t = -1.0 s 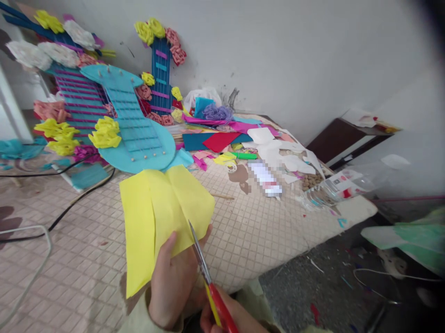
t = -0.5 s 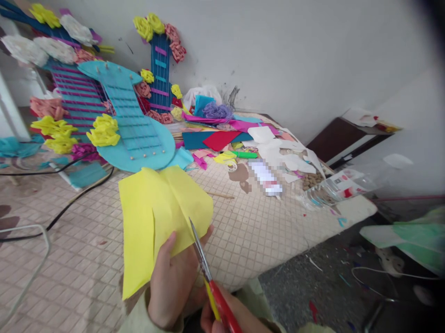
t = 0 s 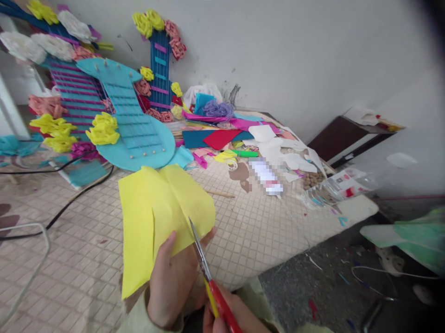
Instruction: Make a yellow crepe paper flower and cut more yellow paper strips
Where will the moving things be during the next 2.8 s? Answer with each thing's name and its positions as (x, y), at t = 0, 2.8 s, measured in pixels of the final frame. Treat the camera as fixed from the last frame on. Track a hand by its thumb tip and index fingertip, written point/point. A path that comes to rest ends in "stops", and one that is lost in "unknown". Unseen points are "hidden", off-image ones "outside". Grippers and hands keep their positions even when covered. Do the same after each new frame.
yellow crepe paper sheet: (161, 213) (162, 224)
left hand: (175, 225)/(184, 207) (183, 236)/(200, 217)
right hand: (197, 320)/(194, 314) (203, 311)/(198, 323)

